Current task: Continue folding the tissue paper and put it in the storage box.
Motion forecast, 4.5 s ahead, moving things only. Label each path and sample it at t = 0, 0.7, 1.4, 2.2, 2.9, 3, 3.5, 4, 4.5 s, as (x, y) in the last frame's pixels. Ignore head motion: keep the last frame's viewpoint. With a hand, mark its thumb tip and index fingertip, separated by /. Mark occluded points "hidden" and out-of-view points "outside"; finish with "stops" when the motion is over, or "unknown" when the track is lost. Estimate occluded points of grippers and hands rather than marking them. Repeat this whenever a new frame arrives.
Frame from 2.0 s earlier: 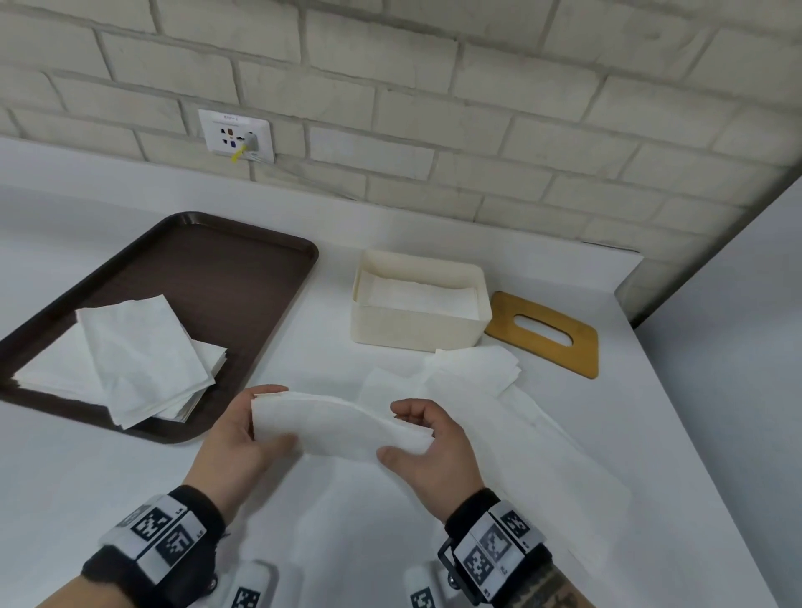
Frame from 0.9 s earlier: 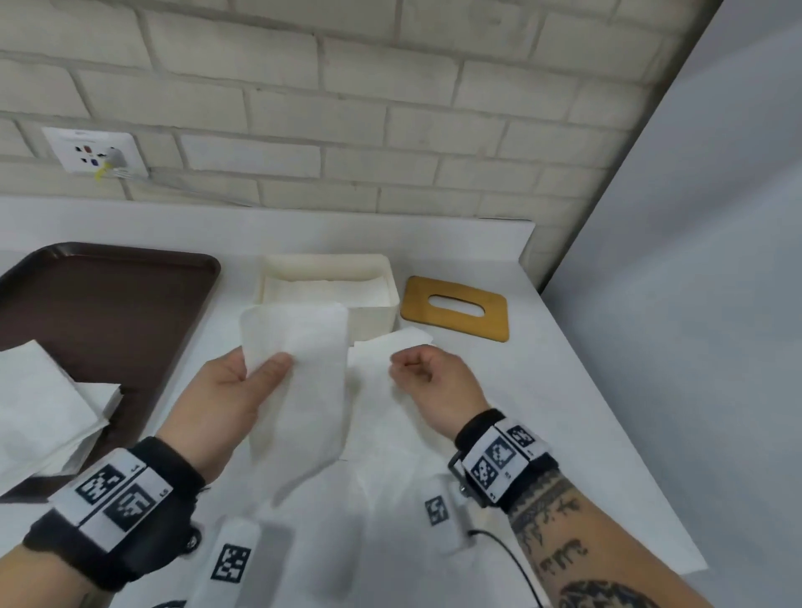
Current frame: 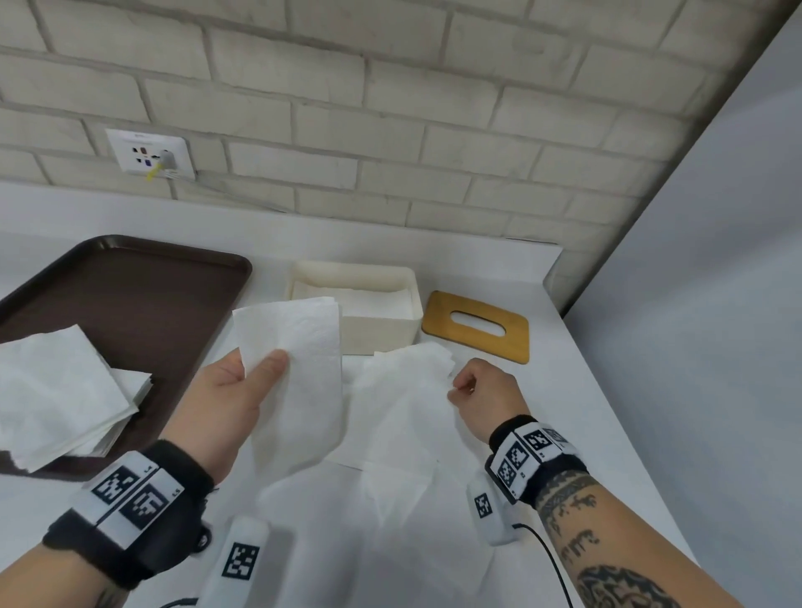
folded white tissue stack: (296, 382) (320, 398) (330, 396) (283, 362) (242, 459) (242, 465) (223, 435) (222, 404) (228, 378)
left hand: (279, 354)/(296, 353) (303, 353)/(325, 347) (304, 343)/(334, 344) (233, 360)/(243, 333) (202, 467)/(185, 427) (197, 470)/(186, 432) (182, 420)/(185, 409) (193, 366)/(216, 370) (205, 351)/(224, 359)
right hand: (455, 392)/(457, 388) (410, 314)/(404, 317) (359, 356)/(352, 360) (347, 409)/(353, 392) (305, 449)/(299, 437) (305, 458)/(303, 441) (251, 445)/(287, 376) (273, 377)/(275, 374) (370, 391)/(370, 391)

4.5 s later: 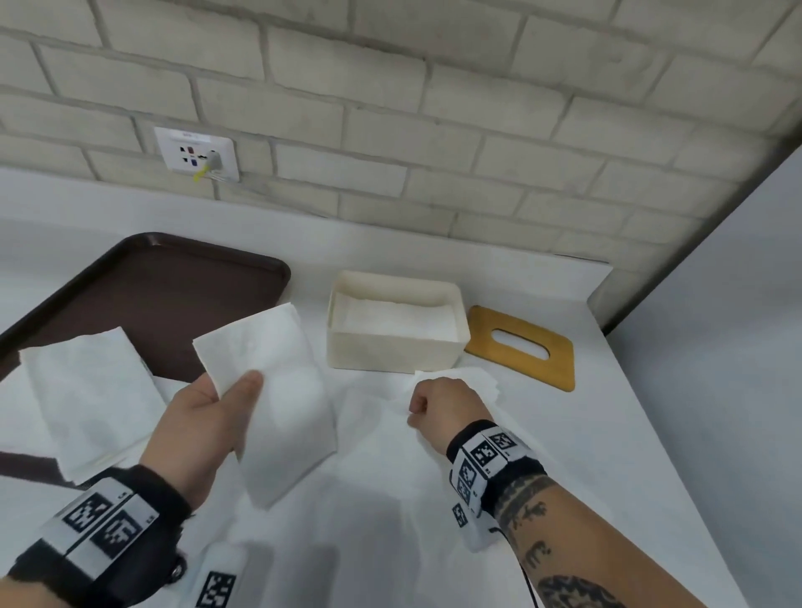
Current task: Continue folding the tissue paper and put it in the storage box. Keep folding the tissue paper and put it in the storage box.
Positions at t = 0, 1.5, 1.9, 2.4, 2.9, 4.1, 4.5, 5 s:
folded white tissue stack: (276, 401) (326, 421) (335, 430) (325, 400) (359, 413) (376, 320) (362, 315) (374, 317)
left hand: (254, 372)/(272, 380) (282, 360)/(323, 376) (302, 356)/(344, 376) (304, 348)/(334, 348) (321, 341)/(337, 363) (319, 412)/(310, 423) (322, 409)/(311, 423) (325, 400)/(323, 406)
right hand: (413, 415)/(413, 416) (370, 407)/(356, 393) (364, 405)/(356, 385) (335, 392)/(354, 374) (379, 392)/(382, 379) (389, 305)/(400, 305) (375, 318)/(377, 320) (395, 299)/(418, 333)

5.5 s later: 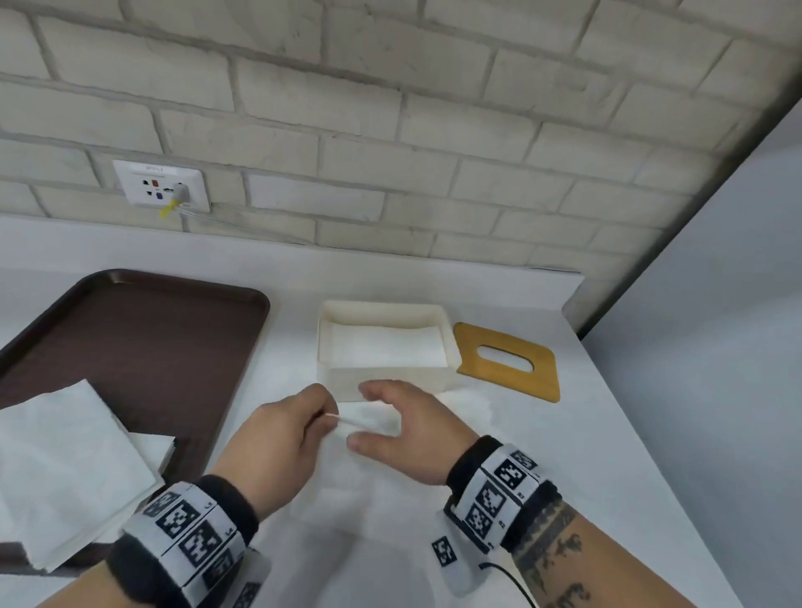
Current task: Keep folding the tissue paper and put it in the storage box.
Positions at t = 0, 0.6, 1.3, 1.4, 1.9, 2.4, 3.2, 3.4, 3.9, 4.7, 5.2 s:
folded white tissue stack: (357, 458) (343, 465) (275, 493) (274, 501) (314, 491) (401, 485) (432, 526) (423, 524) (260, 465) (285, 467) (423, 473)
left hand: (328, 413)/(327, 424) (324, 430)/(343, 449) (251, 451)/(269, 472) (249, 458)/(269, 474) (289, 462)/(310, 469) (378, 453)/(399, 451) (395, 461)/(429, 464) (395, 459)/(420, 461) (216, 439)/(239, 430) (246, 434)/(273, 420) (377, 431)/(410, 424)
right hand: (352, 433)/(356, 390) (358, 461)/(357, 459) (399, 469)/(399, 450) (400, 463)/(398, 446) (474, 482)/(477, 464) (538, 435)/(537, 432) (458, 500)/(460, 465) (449, 498)/(451, 465) (389, 450)/(399, 436) (410, 413)/(414, 409) (453, 420)/(444, 428)

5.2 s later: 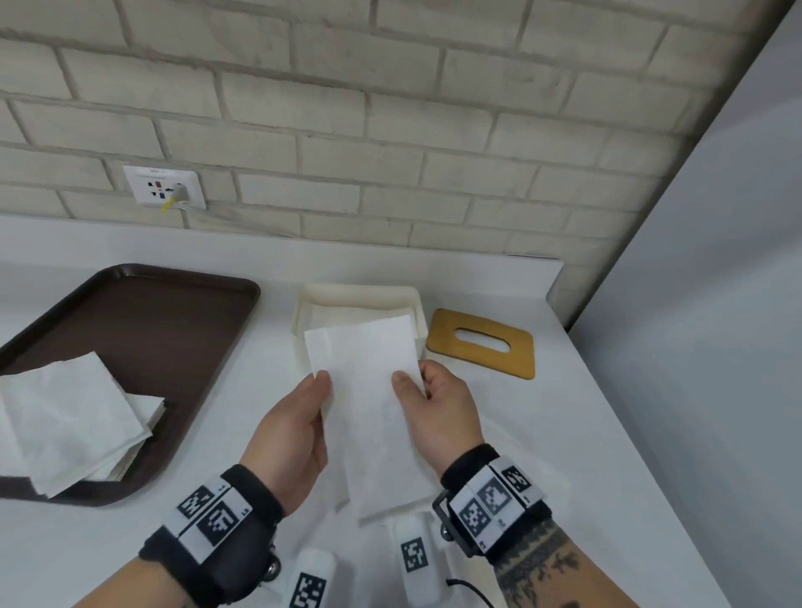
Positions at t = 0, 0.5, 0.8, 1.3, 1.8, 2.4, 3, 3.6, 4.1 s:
folded white tissue stack: (370, 416) (375, 428) (374, 436) (347, 414) (349, 421) (350, 410) (320, 407) (351, 391) (382, 417)
left hand: (328, 377)/(361, 374) (345, 389)/(375, 391) (343, 393)/(366, 397) (324, 382)/(342, 388) (321, 387)/(341, 391) (324, 379)/(345, 386) (290, 378)/(314, 377) (334, 364)/(357, 368) (365, 360)/(393, 367)
right hand: (399, 370)/(392, 378) (399, 386)/(406, 376) (421, 401)/(420, 407) (495, 462)/(507, 433) (510, 441)/(512, 444) (495, 406)/(499, 414) (466, 393)/(456, 396) (451, 368)/(439, 373) (400, 331)/(396, 331)

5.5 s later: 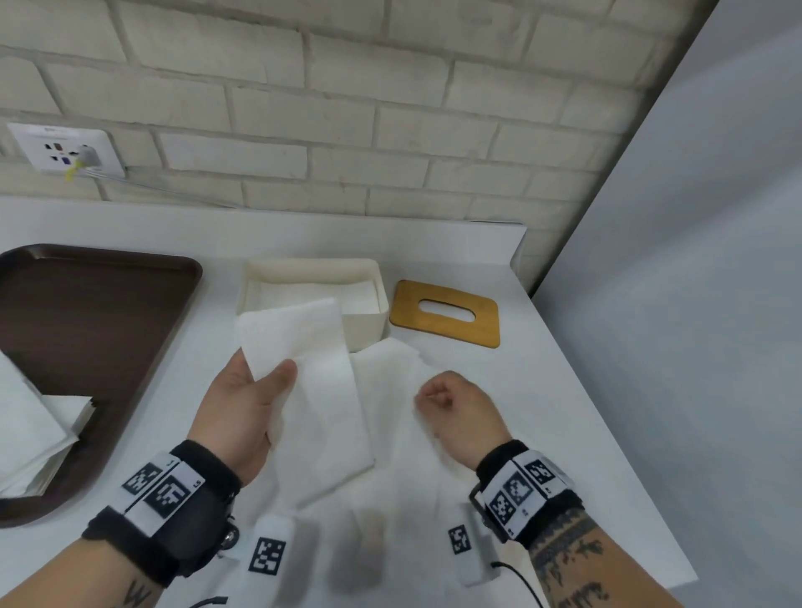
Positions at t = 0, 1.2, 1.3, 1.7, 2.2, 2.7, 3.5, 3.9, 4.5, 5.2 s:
folded white tissue stack: (313, 399) (284, 430) (280, 425) (298, 415) (336, 407) (328, 426) (236, 420) (212, 449) (340, 399) (306, 274)
left hand: (291, 365)/(297, 340) (260, 397)/(271, 372) (258, 394)/(269, 369) (272, 375)/(284, 357) (289, 354)/(321, 339) (301, 366)/(329, 354) (187, 443)/(173, 409) (160, 469)/(151, 448) (308, 385)/(314, 375) (322, 421)/(311, 391)
right hand: (415, 397)/(420, 397) (447, 378)/(449, 383) (456, 365)/(460, 372) (471, 333)/(475, 314) (360, 326)/(356, 328) (339, 334)/(340, 336) (304, 420)/(306, 413) (278, 441)/(277, 430) (358, 375)/(353, 365) (320, 247)/(319, 237)

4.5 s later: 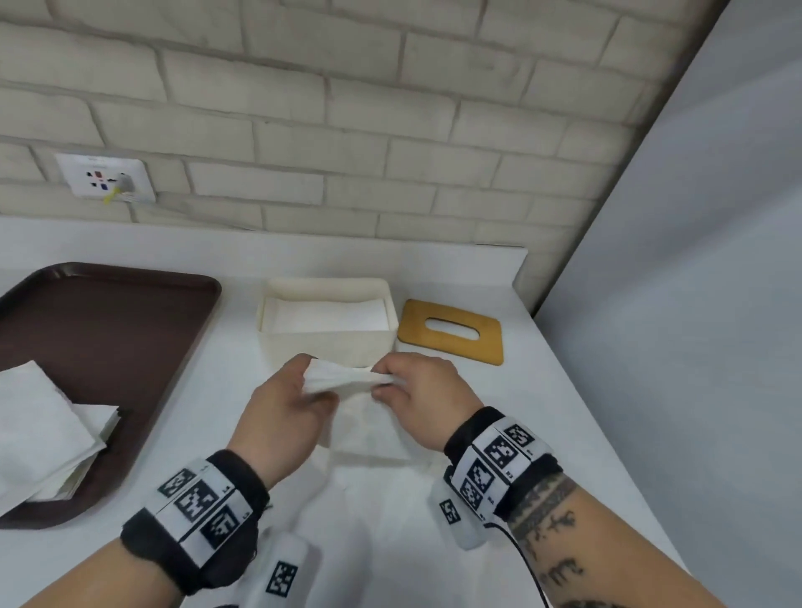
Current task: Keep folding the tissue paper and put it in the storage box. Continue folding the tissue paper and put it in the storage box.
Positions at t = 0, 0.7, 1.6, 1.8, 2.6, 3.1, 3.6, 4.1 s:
folded white tissue stack: (357, 407) (324, 293) (309, 314) (312, 313) (332, 313) stops
folded white tissue sheet: hidden hidden hidden hidden (323, 402) (356, 420) (370, 429) (335, 400)
left hand: (326, 395)/(332, 385) (334, 433)/(324, 404) (311, 411)/(303, 415) (307, 407)/(301, 406) (287, 370)/(270, 336) (326, 390)/(343, 385) (346, 379)/(372, 377) (286, 349)/(337, 351)
right hand: (373, 387)/(368, 377) (336, 268)/(335, 258) (341, 314)/(355, 323) (320, 314)/(343, 336) (332, 384)/(333, 385) (391, 384)/(390, 394) (408, 377)/(396, 396) (364, 405)/(358, 415)

